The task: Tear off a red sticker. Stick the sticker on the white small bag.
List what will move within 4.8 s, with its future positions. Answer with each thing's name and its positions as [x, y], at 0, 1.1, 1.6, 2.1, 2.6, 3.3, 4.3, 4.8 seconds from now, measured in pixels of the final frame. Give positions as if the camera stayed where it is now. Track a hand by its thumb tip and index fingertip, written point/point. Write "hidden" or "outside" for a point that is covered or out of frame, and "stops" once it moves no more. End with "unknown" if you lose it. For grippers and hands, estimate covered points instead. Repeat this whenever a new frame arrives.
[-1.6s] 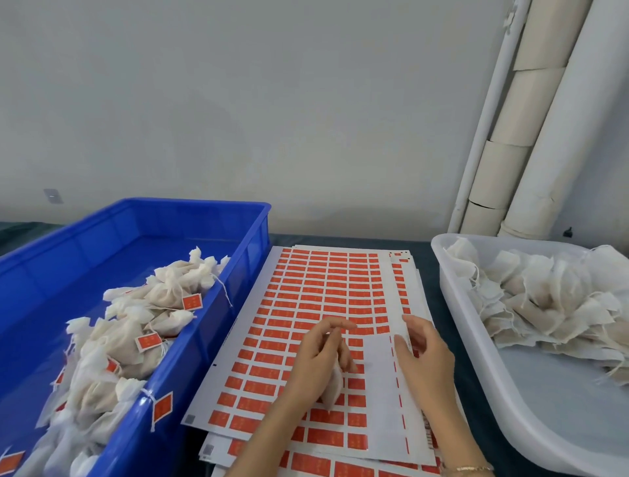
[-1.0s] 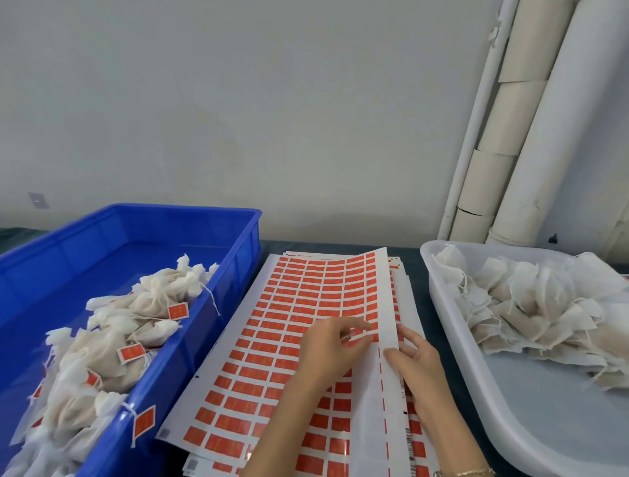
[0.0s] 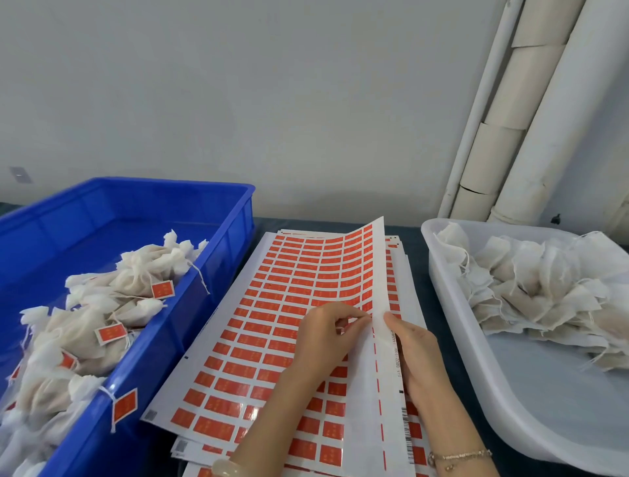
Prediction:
small white drawstring bag: hidden [317, 358] [318, 354] [322, 356] [333, 346] [330, 352] stops
red sticker: [364, 318] [356, 313] [360, 321] [370, 319] [386, 311] [372, 319] [360, 322] [363, 320]
left hand: [367, 317]/[367, 308] [357, 305]/[357, 304] [345, 287]/[362, 298] [341, 308]/[353, 321] [353, 313]/[354, 315] [366, 325]/[368, 321] [358, 313]/[359, 317] [360, 312]/[361, 317]
right hand: [380, 314]/[376, 315] [357, 316]/[367, 296] [354, 322]/[351, 315] [360, 307]/[348, 309] [389, 299]/[370, 298] [371, 313]/[375, 314] [363, 315]/[367, 312] [364, 314]/[372, 297]

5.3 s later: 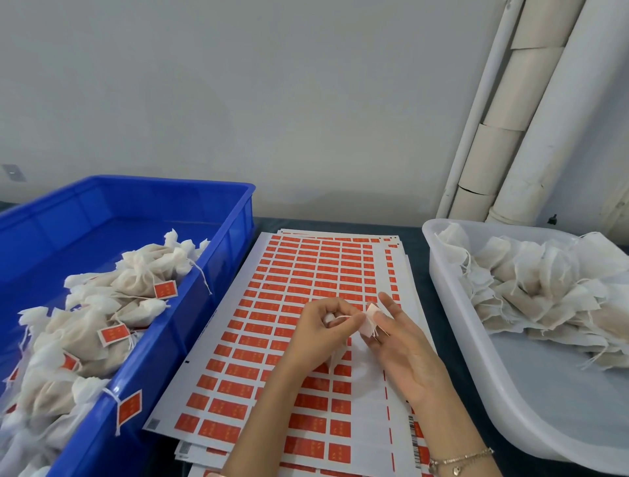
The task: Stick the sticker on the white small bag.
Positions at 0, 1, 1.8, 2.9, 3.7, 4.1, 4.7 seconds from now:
small white drawstring bag: [336, 351] [328, 347] [329, 352] [323, 357] [324, 353] [326, 355] [337, 345]
red sticker: [370, 318] [359, 308] [364, 316] [349, 322] [358, 321] [359, 322] [370, 320]
left hand: [366, 313]/[366, 319] [353, 303]/[353, 310] [356, 304]/[359, 316] [348, 303]/[344, 327] [350, 306]/[351, 317] [361, 317]/[358, 318] [358, 321]/[355, 299]
right hand: [370, 310]/[371, 291] [366, 315]/[369, 309] [371, 312]/[372, 304] [355, 331]/[349, 321] [363, 313]/[365, 301] [363, 317]/[364, 311] [373, 315]/[375, 309]

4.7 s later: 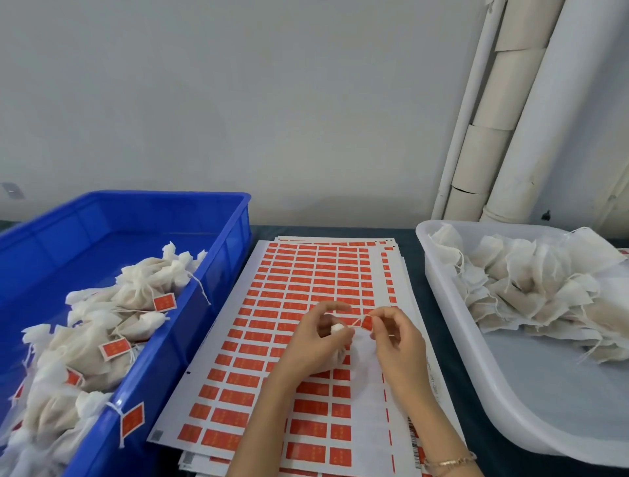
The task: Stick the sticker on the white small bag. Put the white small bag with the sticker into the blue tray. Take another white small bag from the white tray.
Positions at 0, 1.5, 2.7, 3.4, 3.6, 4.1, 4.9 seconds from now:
small white drawstring bag: [335, 349] [14, 300] [60, 336] stops
small white drawstring bag: [446, 243] [446, 243] [446, 243] [458, 244] [455, 242] [450, 250] [322, 375]
red sticker: [367, 323] hidden [75, 322] stops
left hand: [355, 324]/[351, 302] [23, 287]/[31, 292] [453, 304]/[456, 296] [447, 260]/[455, 238] [445, 257]/[450, 248] [440, 225]/[435, 225] [326, 331]/[331, 332]
right hand: [369, 318]/[371, 312] [60, 287]/[65, 282] [476, 323]/[465, 318] [459, 261]/[466, 263] [457, 258]/[450, 268] [446, 226]/[443, 225] [342, 340]/[332, 339]

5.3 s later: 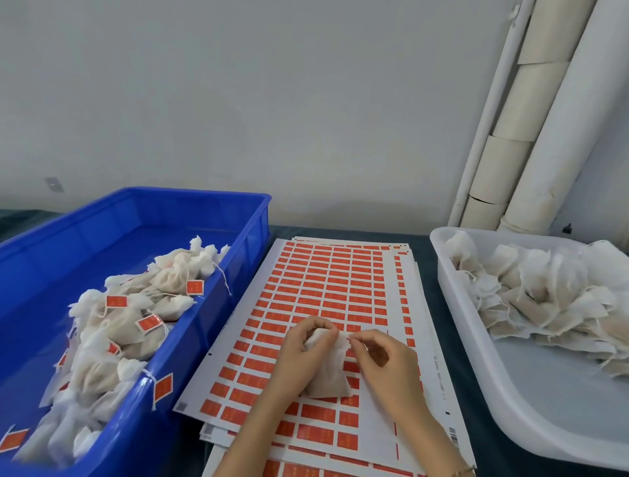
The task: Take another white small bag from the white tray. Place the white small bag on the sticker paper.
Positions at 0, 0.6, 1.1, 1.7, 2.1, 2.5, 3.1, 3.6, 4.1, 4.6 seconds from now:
small white drawstring bag: [328, 366] [330, 372] [330, 373] [330, 370] [338, 369] [329, 346] [325, 325] [341, 334] [340, 338] [341, 345]
left hand: [336, 326]/[338, 326] [343, 331]/[349, 336] [340, 338]/[347, 340] [342, 334]/[346, 339] [348, 340]/[357, 352] [330, 327]/[347, 340] [333, 328]/[335, 325] [341, 343]/[349, 331] [336, 323]/[348, 317] [342, 326]/[341, 324]
right hand: [348, 340]/[348, 337] [348, 344]/[348, 336] [361, 339]/[369, 349] [373, 331]/[380, 334] [409, 322]/[411, 321] [401, 323]/[405, 325] [347, 346]/[352, 353] [332, 351]/[331, 351] [347, 331]/[350, 320] [350, 333]/[357, 322]

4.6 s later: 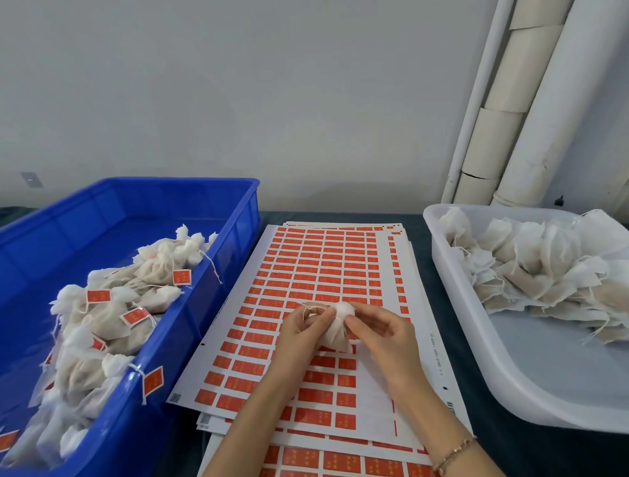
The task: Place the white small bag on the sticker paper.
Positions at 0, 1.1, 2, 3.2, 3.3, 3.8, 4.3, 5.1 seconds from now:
small white drawstring bag: [336, 328] [334, 329] [339, 332] [335, 342] [332, 343] [330, 345] [335, 340] [342, 325]
left hand: [336, 308]/[336, 307] [336, 306]/[345, 308] [341, 314]/[341, 309] [347, 315]/[347, 308] [345, 316]/[346, 310] [344, 321]/[345, 320] [342, 314]/[344, 311] [344, 296]/[357, 295]
right hand: [345, 315]/[352, 303] [344, 320]/[342, 325] [349, 330]/[350, 313] [341, 324]/[342, 316] [344, 321]/[346, 316] [354, 320]/[359, 317] [360, 319]/[365, 315] [379, 296]/[392, 273]

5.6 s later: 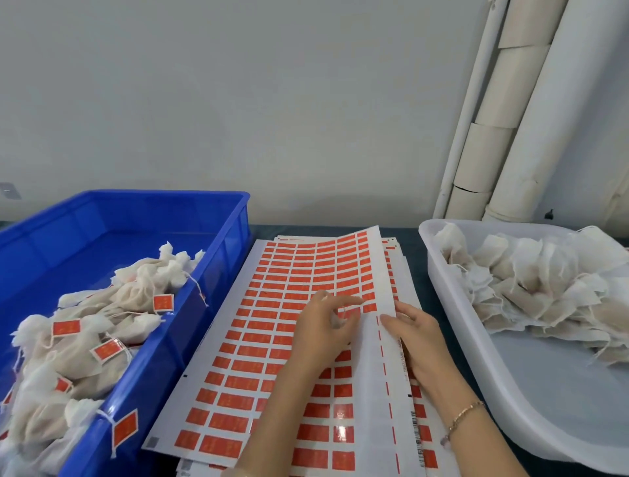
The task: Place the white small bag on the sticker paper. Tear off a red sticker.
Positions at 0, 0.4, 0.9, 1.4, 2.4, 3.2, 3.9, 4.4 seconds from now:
small white drawstring bag: [336, 322] [335, 303] [338, 309] [333, 307] [338, 320] [307, 311] [339, 334] [337, 334]
red sticker: [363, 309] [364, 311] [362, 317] [362, 313] [360, 309] [332, 299] [381, 315] [366, 326]
left hand: [362, 309]/[362, 296] [376, 316]/[368, 295] [372, 318]/[366, 304] [370, 313]/[364, 301] [366, 309]/[362, 305] [327, 286]/[322, 287] [345, 290]/[362, 288] [351, 304]/[355, 304]
right hand: [377, 314]/[378, 300] [381, 306]/[373, 305] [377, 310]/[374, 306] [378, 308]/[372, 310] [380, 309]/[371, 321] [386, 314]/[390, 310] [374, 307]/[380, 295] [365, 312]/[357, 311]

